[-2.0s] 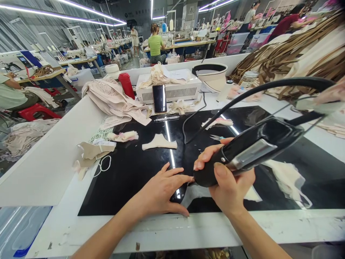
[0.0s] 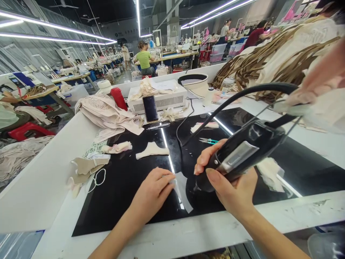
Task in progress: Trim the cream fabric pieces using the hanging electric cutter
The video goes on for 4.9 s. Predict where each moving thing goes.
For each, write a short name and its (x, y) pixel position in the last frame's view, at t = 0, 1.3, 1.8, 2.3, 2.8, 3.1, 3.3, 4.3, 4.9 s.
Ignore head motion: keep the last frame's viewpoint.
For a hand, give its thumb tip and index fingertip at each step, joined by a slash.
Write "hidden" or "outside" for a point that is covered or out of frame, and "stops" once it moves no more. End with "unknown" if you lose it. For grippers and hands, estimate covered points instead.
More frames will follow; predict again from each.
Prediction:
black electric cutter: (238, 153) (227, 156) (237, 163) (236, 167) (255, 148) (251, 145) (241, 150) (233, 152) (230, 161)
sheer cream fabric piece: (181, 189) (179, 190) (181, 190) (181, 191) (191, 185) (191, 186) (189, 185) (185, 186) (183, 188)
left hand: (172, 184)/(177, 178) (189, 216)/(186, 181) (189, 215)/(188, 181) (189, 215)/(187, 185) (187, 209)/(189, 192) (188, 212)/(191, 195) (188, 211)/(190, 195) (182, 208)/(190, 193) (182, 216)/(189, 193)
right hand: (203, 165)/(214, 153) (196, 166)/(205, 153) (203, 176)/(209, 158) (203, 179)/(209, 162) (221, 158)/(231, 145) (218, 154)/(228, 142) (208, 161)/(218, 146) (201, 163)/(211, 148) (198, 172)/(206, 156)

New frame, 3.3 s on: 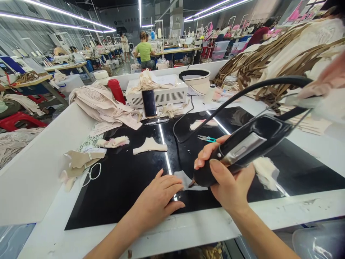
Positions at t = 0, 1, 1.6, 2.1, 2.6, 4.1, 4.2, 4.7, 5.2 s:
black electric cutter: (241, 148) (231, 152) (226, 161) (222, 173) (262, 153) (261, 146) (261, 145) (262, 133) (245, 133)
sheer cream fabric piece: (186, 181) (181, 183) (179, 184) (177, 190) (188, 186) (189, 185) (188, 185) (179, 188) (177, 191)
left hand: (183, 207)/(186, 191) (178, 203)/(186, 189) (178, 211)/(185, 189) (178, 213)/(188, 190) (189, 211)/(193, 187) (189, 206)/(193, 183) (186, 200)/(190, 181) (172, 179)/(173, 181) (172, 178)/(171, 182)
right hand: (209, 158)/(219, 144) (201, 160)/(212, 145) (198, 170)/(206, 153) (191, 180)/(198, 164) (222, 159)/(233, 145) (223, 150)/(235, 140) (223, 150)/(235, 140) (240, 156)/(289, 134) (179, 179)/(173, 178)

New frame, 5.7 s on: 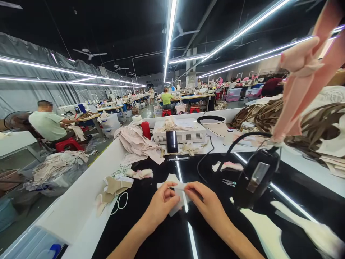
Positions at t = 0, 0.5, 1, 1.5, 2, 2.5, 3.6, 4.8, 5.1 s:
sheer cream fabric piece: (177, 194) (173, 181) stops
sheer cream fabric piece: hidden hidden hidden hidden hidden hidden (268, 232) (269, 232) (277, 215)
left hand: (182, 196)/(178, 187) (169, 180)/(170, 174) (167, 182)/(169, 176) (166, 178)/(167, 173) (180, 189)/(186, 187) (244, 258)/outside outside/(265, 250) outside/(274, 255) outside/(273, 253)
right hand: (186, 189)/(184, 194) (177, 177)/(177, 181) (177, 180)/(176, 182) (187, 224)/(190, 225) (274, 247)/(262, 240) (273, 246)/(267, 247) (285, 249)/outside (286, 247)/(277, 249) (299, 218)/(288, 219)

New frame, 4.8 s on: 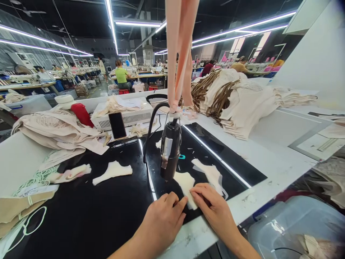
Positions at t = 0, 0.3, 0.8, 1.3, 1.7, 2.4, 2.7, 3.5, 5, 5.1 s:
sheer cream fabric piece: (187, 186) (190, 172) (206, 171) (188, 218) (191, 221) (186, 220) (187, 218) (181, 221) (181, 251) (184, 256)
left hand: (181, 214)/(187, 200) (181, 213)/(187, 199) (180, 213)/(186, 196) (186, 211)/(186, 213) (186, 214)/(185, 212) (184, 211)/(175, 209) (180, 206)/(174, 206) (175, 203)/(168, 207) (185, 232)/(180, 235) (184, 240)/(180, 241)
right hand: (193, 192)/(189, 195) (199, 171)/(196, 173) (232, 159)/(215, 165) (206, 212)/(194, 223) (207, 215)/(196, 205) (201, 226)/(196, 225) (204, 233)/(200, 231) (199, 230)/(194, 227) outside outside/(200, 253)

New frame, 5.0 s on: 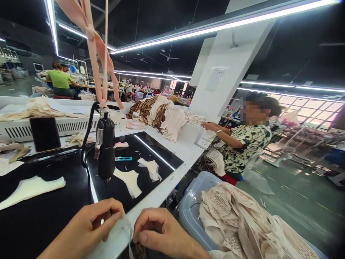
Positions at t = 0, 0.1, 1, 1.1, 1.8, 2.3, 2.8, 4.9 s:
sheer cream fabric piece: (120, 235) (122, 235) (90, 235) (94, 225) (97, 214) (97, 211) (96, 212) hidden
sheer cream fabric piece: hidden hidden hidden hidden hidden (150, 168) (150, 168) (164, 171)
left hand: (124, 216)/(122, 225) (123, 223)/(121, 230) unknown
right hand: (137, 236)/(134, 239) (142, 219)/(135, 224) (100, 231)/(98, 234) (102, 227)/(98, 233) (128, 204)/(124, 208) (150, 170)/(150, 168) (148, 159)/(150, 157) (166, 161)/(165, 160)

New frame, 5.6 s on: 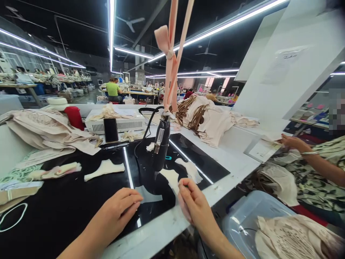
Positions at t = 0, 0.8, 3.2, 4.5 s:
sheer cream fabric piece: (147, 195) (142, 195) (142, 195) (139, 203)
sheer cream fabric piece: (183, 201) (144, 214) (143, 238) (151, 234)
left hand: (137, 205)/(143, 203) (138, 194)/(132, 208) (139, 222)/(137, 238) (131, 208)/(132, 212)
right hand: (178, 183)/(177, 190) (156, 213)/(153, 219) (153, 228)/(151, 229) (150, 217)/(150, 229)

